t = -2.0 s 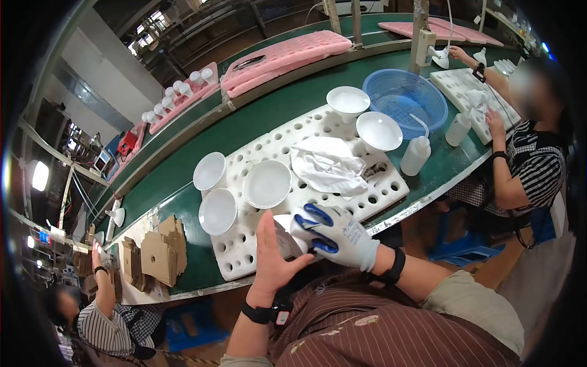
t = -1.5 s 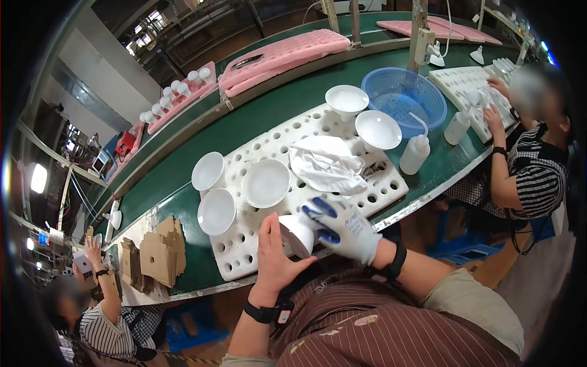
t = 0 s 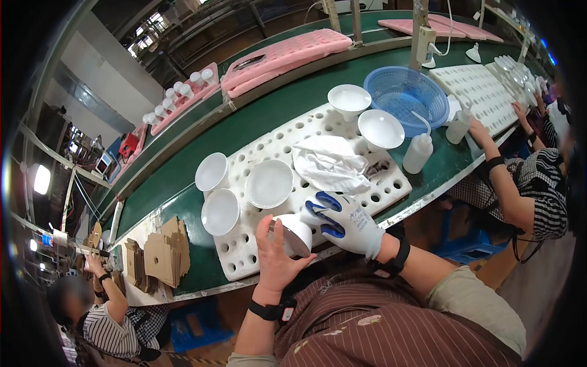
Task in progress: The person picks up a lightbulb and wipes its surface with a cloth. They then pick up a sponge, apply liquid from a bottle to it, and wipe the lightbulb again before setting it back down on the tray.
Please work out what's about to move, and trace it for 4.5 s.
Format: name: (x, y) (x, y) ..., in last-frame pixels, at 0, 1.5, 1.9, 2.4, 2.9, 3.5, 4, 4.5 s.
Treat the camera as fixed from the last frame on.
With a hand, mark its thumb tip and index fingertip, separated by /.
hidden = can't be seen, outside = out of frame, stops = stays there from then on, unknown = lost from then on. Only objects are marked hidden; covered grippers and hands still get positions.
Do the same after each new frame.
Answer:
white flared lightbulb: (295, 234) (291, 236) (296, 244) (288, 259) (275, 257) (257, 250) (250, 251) (274, 260)
white cloth: (330, 164) (330, 164) (330, 164) (330, 164) (330, 164) (330, 164) (311, 161) (263, 231)
white rectangular sponge: (311, 215) (297, 224) (301, 234) (302, 222) (302, 203) (398, 86) (415, 116) (415, 116)
left hand: (312, 255)/(278, 216) (310, 245)/(275, 208) (320, 257)/(280, 221) (300, 275)/(292, 270) (286, 283)/(241, 240) (219, 264)/(253, 232) (213, 260)/(253, 235) (258, 261)/(262, 232)
right hand: (326, 230)/(311, 206) (311, 240)/(297, 213) (320, 242)/(298, 222) (320, 235)/(300, 218) (317, 226)/(300, 197) (399, 94)/(398, 73) (321, 171)/(316, 153) (275, 232)/(272, 216)

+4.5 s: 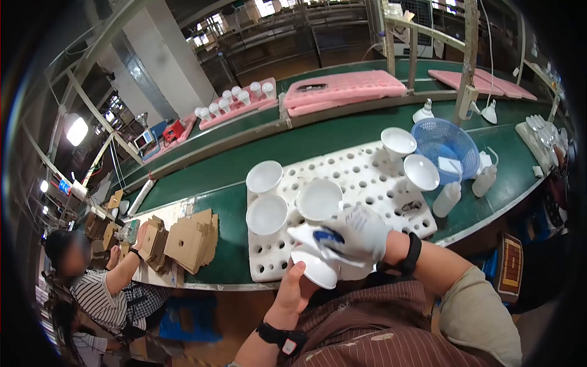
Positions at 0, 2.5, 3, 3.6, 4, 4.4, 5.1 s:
white flared lightbulb: (315, 265) (310, 273) (304, 262) (353, 238) (355, 234) (351, 237) (350, 244)
white cloth: (312, 237) (359, 244) (360, 231) (358, 214) stops
white rectangular sponge: (449, 165) (449, 165) (449, 165) (449, 165) (441, 160) (480, 143) (363, 237)
left hand: (303, 261)/(306, 239) (271, 267)/(311, 249) (270, 263)/(287, 240) (347, 252)/(330, 217) (356, 259)/(337, 222) (351, 257)/(325, 220) (357, 255)/(334, 225)
right hand: (324, 239)/(323, 226) (358, 223)/(342, 222) (354, 228)/(353, 205) (450, 159)/(448, 140) (444, 165)/(441, 150) (487, 144)/(480, 122) (368, 252)/(367, 233)

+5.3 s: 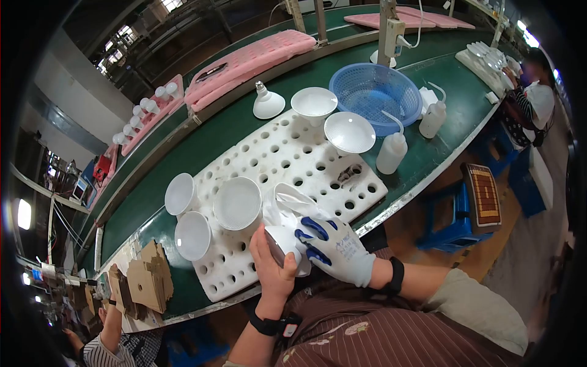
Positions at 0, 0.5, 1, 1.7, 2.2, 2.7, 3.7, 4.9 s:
white flared lightbulb: (284, 247) (284, 246) (280, 252) (277, 250) (278, 247) (280, 249) (262, 243) (262, 243)
white rectangular sponge: (301, 242) (291, 229) (298, 208) (290, 245) (287, 234) (309, 215) (312, 225) (314, 212)
plastic squeeze bottle with bent nozzle: (392, 153) (392, 153) (392, 153) (392, 153) (392, 153) (392, 153) (392, 153) (353, 232)
left hand: (294, 253)/(261, 227) (293, 253)/(260, 226) (279, 268)/(253, 233) (289, 264)/(254, 235) (283, 254)/(255, 228) (279, 261)/(252, 232) (316, 243)/(323, 241) (315, 226)/(316, 233)
right hand: (310, 253)/(301, 234) (303, 242)/(292, 223) (313, 219)/(298, 202) (301, 256)/(287, 235) (296, 241)/(287, 226) (319, 226)/(313, 202) (323, 226)/(312, 215) (348, 248)/(353, 219)

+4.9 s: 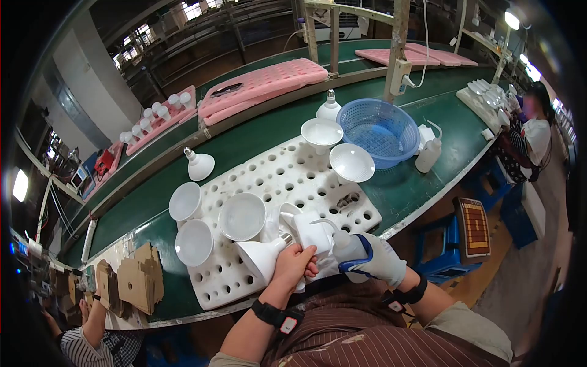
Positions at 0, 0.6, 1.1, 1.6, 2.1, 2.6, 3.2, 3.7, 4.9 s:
white flared lightbulb: (261, 257) (261, 257) (261, 257) (261, 257) (263, 254) (262, 260) (270, 262) (275, 253) (264, 259)
white rectangular sponge: (314, 233) (311, 234) (310, 232) (324, 233) (342, 230) (280, 260) (278, 256) stops
plastic squeeze bottle with bent nozzle: (349, 252) (346, 252) (393, 190) (387, 182) stops
left hand: (313, 246)/(313, 253) (314, 247)/(314, 253) (312, 247)/(313, 253) (325, 253)/(327, 255) (281, 276)/(263, 254) (274, 276)/(238, 244) (278, 273)/(241, 243) (278, 271)/(239, 243) (275, 275)/(238, 245)
right hand: (344, 267)/(349, 241) (338, 261)/(344, 241) (384, 199)/(395, 178) (382, 216)/(385, 194) (341, 235)/(333, 217) (290, 269)/(279, 248) (285, 265)/(279, 246) (286, 260)/(277, 243) (283, 261)/(275, 245)

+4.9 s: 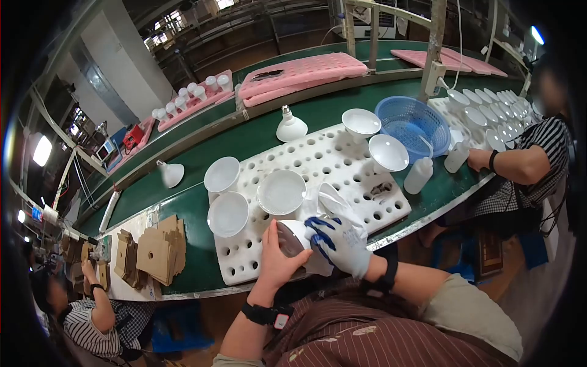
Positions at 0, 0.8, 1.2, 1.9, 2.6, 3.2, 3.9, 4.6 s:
white flared lightbulb: (294, 239) (278, 252) (263, 252) (275, 249) (302, 251) (284, 256) (244, 262) (295, 263)
white cloth: (330, 206) (330, 206) (330, 206) (328, 234) (312, 245) (313, 249) (345, 231) (303, 233)
white rectangular sponge: (310, 233) (400, 118) (401, 112) hidden hidden hidden hidden hidden
left hand: (307, 254)/(272, 221) (283, 282)/(250, 235) (231, 262)/(258, 239) (245, 259)/(265, 237) (309, 267)/(276, 230) (276, 271)/(262, 234) (202, 268)/(237, 243) (255, 247)/(292, 235)
right hand: (317, 239)/(311, 222) (406, 128)/(409, 108) (398, 116)/(404, 108) (334, 209)/(331, 191) (303, 229)/(296, 211) (302, 232)/(297, 218) (356, 190)/(347, 187) (311, 242)/(304, 212)

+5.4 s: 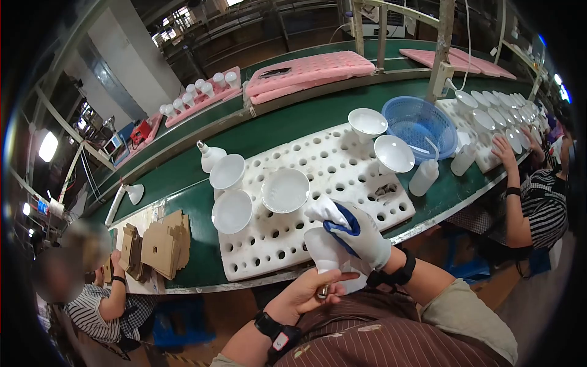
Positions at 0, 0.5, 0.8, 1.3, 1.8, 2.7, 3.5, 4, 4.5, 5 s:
white flared lightbulb: (324, 252) (310, 268) (254, 267) (269, 266) (327, 207) (336, 231) (315, 250) (309, 255) (308, 266) (312, 266)
white cloth: (321, 211) (348, 252) (354, 233) (354, 236) (351, 266) (362, 277) (364, 283) hidden hidden hidden
left hand: (329, 264)/(342, 264) (327, 279)/(327, 255) (281, 271)/(276, 267) (267, 255)/(260, 243) (333, 251)/(324, 232) (300, 254)/(308, 230) (307, 265)/(305, 232) (298, 274)/(296, 226) (304, 285)/(292, 232) (306, 284)/(289, 232)
right hand: (327, 228)/(326, 204) (321, 218)/(314, 215) (344, 190)/(344, 186) (343, 201)/(342, 196) (318, 240)/(315, 217) (344, 265)/(324, 256) (331, 278)/(321, 260) (324, 269)/(322, 245) (322, 273)/(316, 255) (325, 269)/(317, 247)

